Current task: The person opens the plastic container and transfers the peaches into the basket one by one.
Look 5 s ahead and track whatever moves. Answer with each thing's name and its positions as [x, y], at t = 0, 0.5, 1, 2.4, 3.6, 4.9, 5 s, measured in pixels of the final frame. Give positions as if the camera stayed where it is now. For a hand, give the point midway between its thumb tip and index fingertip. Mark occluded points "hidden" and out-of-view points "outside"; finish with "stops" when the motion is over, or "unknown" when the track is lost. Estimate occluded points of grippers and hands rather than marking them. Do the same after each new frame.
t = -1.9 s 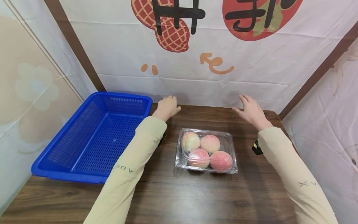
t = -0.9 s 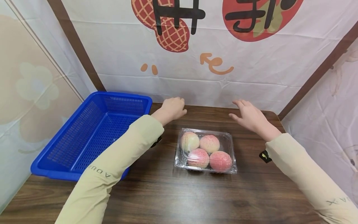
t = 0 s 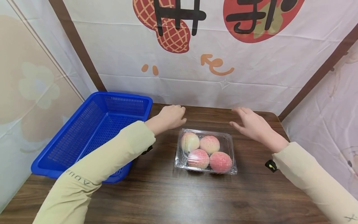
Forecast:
left hand: [176, 116] [177, 121] [176, 128] [176, 144] [173, 145] [166, 149] [166, 150]
right hand: [224, 116] [223, 121] [223, 125] [221, 140] [222, 143] [228, 149] [228, 150]

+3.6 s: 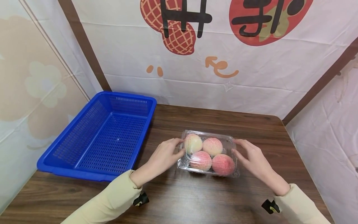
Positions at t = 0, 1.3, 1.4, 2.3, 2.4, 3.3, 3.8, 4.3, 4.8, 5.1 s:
clear plastic clamshell container: [209, 154] [209, 154] [209, 154] [208, 154] [208, 154] [209, 153] [207, 151] [205, 146] [205, 143] [205, 142]
pink and yellow peach: [201, 161] [201, 161] [201, 161] [201, 161] [201, 161] [201, 161] [199, 158] [198, 154] [198, 150] [198, 150]
left hand: [177, 146] [169, 150] [169, 151] [171, 157] [171, 157] [172, 159] [171, 156] [170, 152] [170, 148] [171, 147]
right hand: [225, 145] [231, 152] [232, 152] [230, 158] [230, 158] [229, 159] [227, 156] [226, 152] [225, 148] [225, 147]

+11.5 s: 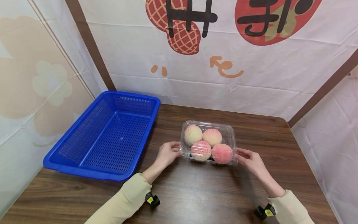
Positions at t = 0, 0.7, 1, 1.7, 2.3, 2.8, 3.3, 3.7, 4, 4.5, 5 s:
left hand: [174, 148] [174, 145] [174, 145] [177, 143] [185, 145] [188, 146] [191, 147] [193, 147] [194, 148] [196, 149] [197, 149]

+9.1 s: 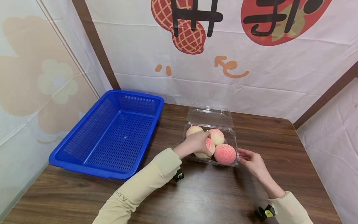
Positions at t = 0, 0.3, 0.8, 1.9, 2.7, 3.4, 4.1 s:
pink and yellow peach: [205, 147] [206, 147] [207, 143] [207, 135] [205, 131] [206, 127] [206, 125]
left hand: [202, 147] [203, 146] [204, 144] [205, 135] [203, 131] [203, 129] [202, 127]

